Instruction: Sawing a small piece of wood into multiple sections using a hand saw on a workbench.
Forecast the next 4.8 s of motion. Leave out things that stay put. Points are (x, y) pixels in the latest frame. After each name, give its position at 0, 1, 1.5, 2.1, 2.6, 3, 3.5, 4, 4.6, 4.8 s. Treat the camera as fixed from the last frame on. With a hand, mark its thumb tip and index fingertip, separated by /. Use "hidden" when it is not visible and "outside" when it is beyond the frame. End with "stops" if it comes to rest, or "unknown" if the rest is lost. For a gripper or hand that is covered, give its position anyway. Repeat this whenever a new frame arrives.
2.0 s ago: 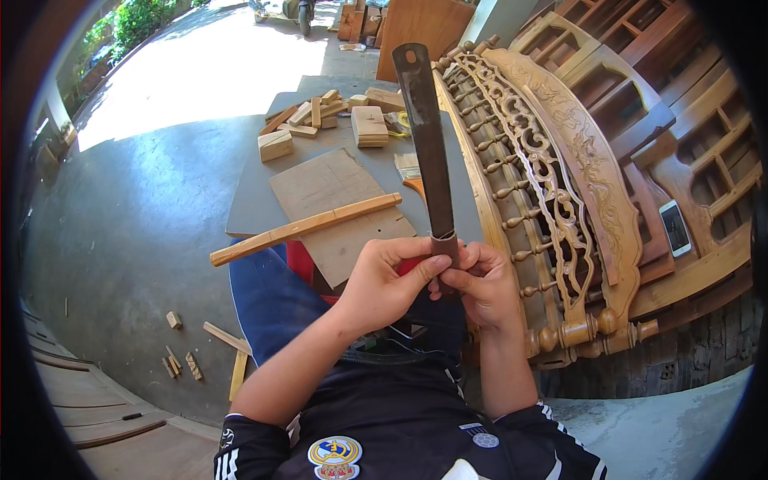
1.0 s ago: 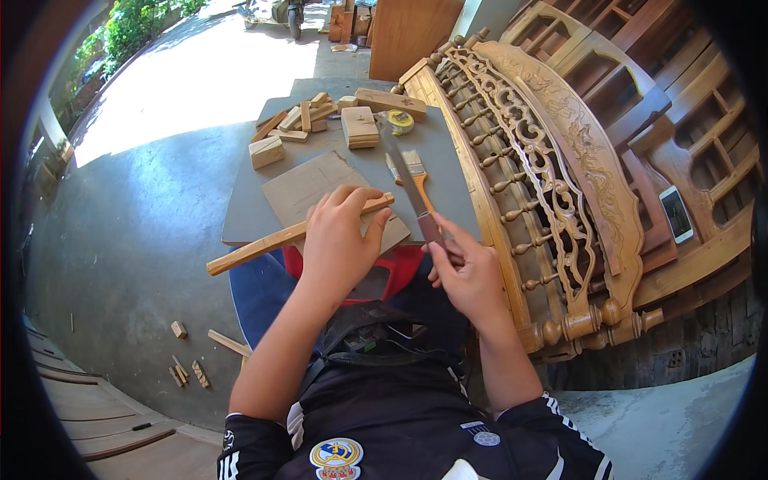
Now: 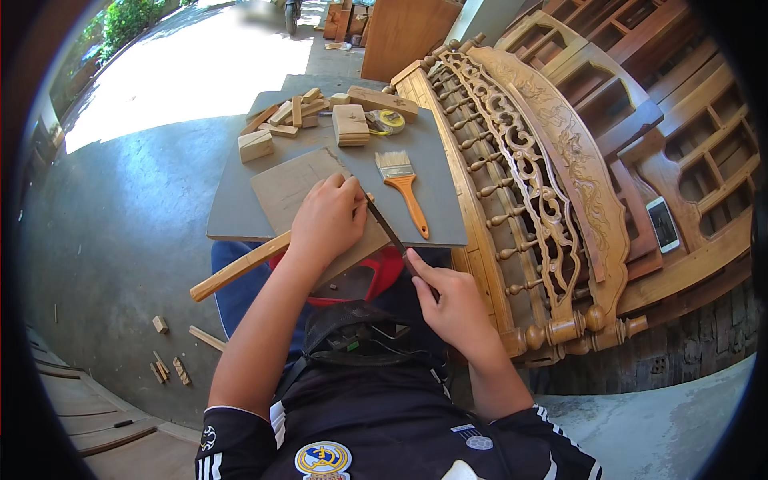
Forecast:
hand saw with dark blade and brown handle: (390, 235) (378, 221) (374, 224) (382, 233) (404, 226) (421, 212) (436, 190) (453, 188) (439, 186) (436, 185)
wooden block with a dark flower mark: (383, 101) (404, 105) (395, 100) (112, 138) (212, 360) (230, 374) (231, 376) (234, 376) stops
left hand: (360, 205)/(354, 199) (362, 102)/(371, 91) (362, 96)/(382, 84) (127, 140)/(107, 133) (219, 366)/(204, 367) (254, 377)/(236, 384) (266, 382)/(242, 382) (269, 381)/(242, 381) (266, 396)/(247, 394) (254, 382)/(239, 381)
right hand: (413, 279)/(406, 248) (397, 299)/(394, 254) (408, 307)/(402, 253) (411, 298)/(405, 252) (427, 278)/(419, 242) (454, 262)/(443, 232) (470, 254)/(460, 224) (479, 241)/(473, 213) (464, 235)/(462, 207) (456, 229)/(454, 204)

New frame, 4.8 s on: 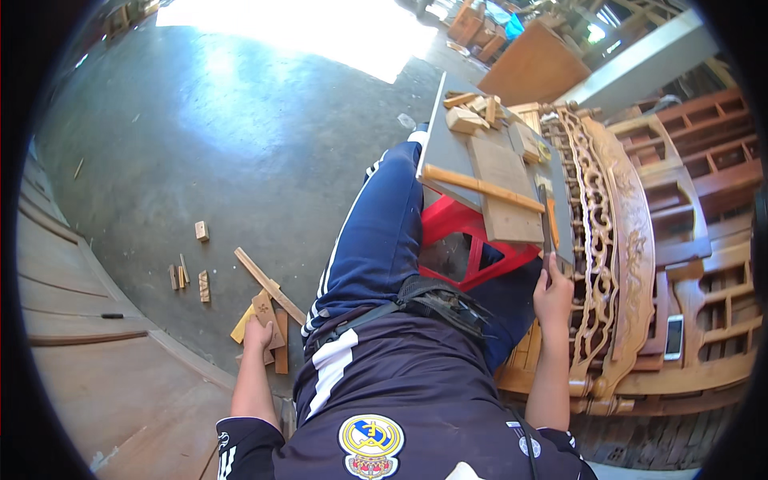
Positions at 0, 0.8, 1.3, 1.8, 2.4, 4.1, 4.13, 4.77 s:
hand saw with dark blade and brown handle: (547, 230) (547, 227) (538, 235) (535, 242) (537, 245) (516, 249) stops
long wooden stick: (487, 188) (487, 188) (485, 184) (465, 192) (399, 228) stops
left hand: (273, 324)/(256, 316) (433, 183)/(443, 160) (490, 207)/(494, 181) (489, 203)/(490, 176) (452, 265)/(444, 265) (386, 253)/(399, 256) (385, 256)/(400, 259) (374, 277)/(375, 275)
right hand: (547, 271)/(553, 251) (535, 269)/(543, 248) (524, 281)/(534, 257) (524, 289)/(534, 263) (532, 290)/(544, 263) (526, 301)/(532, 268) stops

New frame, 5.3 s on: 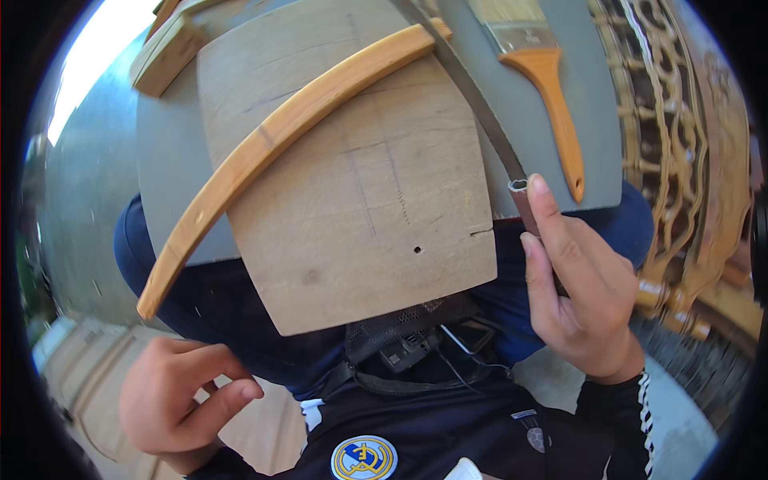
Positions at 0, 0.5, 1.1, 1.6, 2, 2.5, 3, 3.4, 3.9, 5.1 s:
hand saw with dark blade and brown handle: (492, 130) (419, 78) (414, 83) (410, 76) (418, 68) (398, 71) (408, 64) (429, 73) (424, 74) (470, 128)
long wooden stick: (264, 142) (264, 142) (260, 161) (253, 129) (273, 114) (244, 123) (252, 120) (270, 119) (275, 125) (265, 119)
left hand: (248, 378)/(241, 380) (301, 44)/(288, 29) (342, 51)/(326, 43) (349, 42)/(338, 34) (361, 38)/(349, 33) (349, 47)/(333, 32) (346, 40)/(325, 33) (356, 55)/(344, 33) (354, 57)/(344, 44) (362, 40)/(338, 29)
right hand: (536, 240)/(529, 177) (501, 196)/(469, 108) (491, 204)/(465, 128) (461, 177)/(442, 112) (467, 167)/(453, 101) (448, 192)/(429, 109) (464, 172)/(446, 95) (473, 175)/(460, 104) (475, 174)/(460, 107) (514, 229)/(504, 160)

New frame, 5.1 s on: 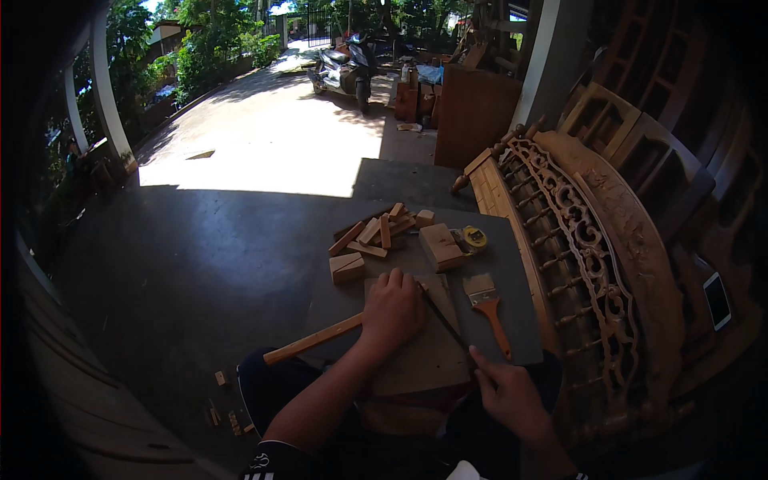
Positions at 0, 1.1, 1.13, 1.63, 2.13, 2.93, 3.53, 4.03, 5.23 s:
hand saw with dark blade and brown handle: (452, 331) (451, 331) (454, 334) (457, 332) (439, 322) (432, 317) (433, 312) (438, 312) (456, 328)
right hand: (475, 373)/(466, 342) (490, 379)/(480, 346) (490, 380)/(479, 348) (483, 375)/(475, 345) (460, 363)/(452, 331) (459, 355)/(449, 328) (459, 354)/(449, 327) (459, 352)/(451, 323) (487, 375)/(476, 342)

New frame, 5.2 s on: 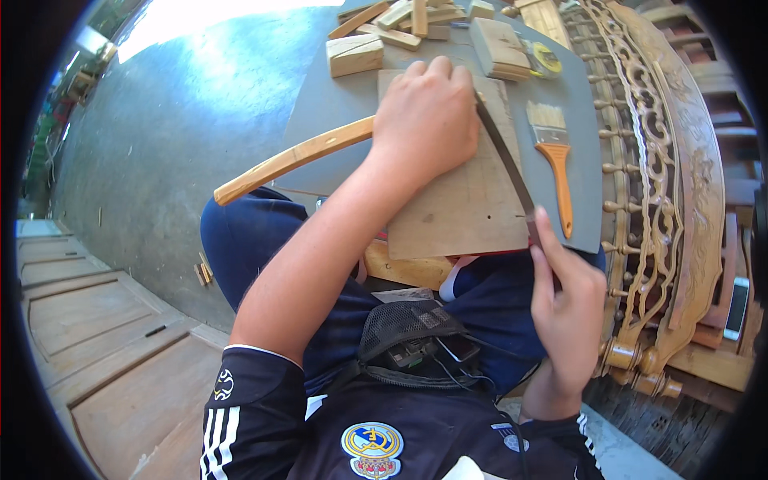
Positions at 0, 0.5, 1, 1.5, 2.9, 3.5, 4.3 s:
hand saw with dark blade and brown handle: (512, 172) (493, 161) (505, 176) (493, 163) (490, 157) (501, 182) (481, 172)
left hand: (467, 105)/(456, 95) (452, 105)/(444, 94) (445, 106)/(437, 95) (448, 105)/(439, 95) (444, 102)/(434, 92) (454, 107)/(444, 95) (445, 109)/(436, 98)
right hand: (538, 254)/(541, 203) (519, 236)/(522, 182) (531, 256)/(532, 205) (515, 237)/(517, 185) (509, 250)/(510, 190) (520, 276)/(522, 214) (495, 272)/(496, 207)

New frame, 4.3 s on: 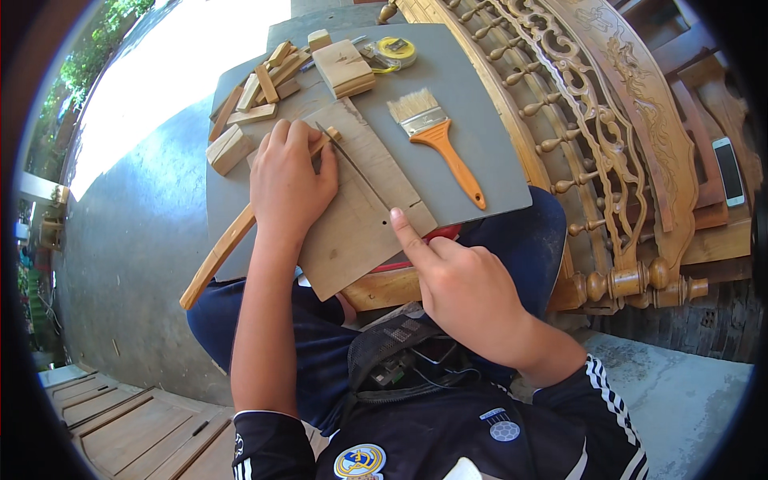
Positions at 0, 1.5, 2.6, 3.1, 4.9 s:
hand saw with dark blade and brown handle: (372, 188) (365, 177) (428, 187) (414, 146) (370, 147)
left hand: (323, 146)/(312, 141) (315, 148)/(306, 145) (322, 143)/(312, 138) (331, 148)/(323, 133) (353, 158)/(345, 152)
right hand: (430, 271)/(399, 213) (415, 252)/(397, 196) (473, 259)/(463, 214) (453, 212)/(446, 152) (409, 211)/(394, 167)

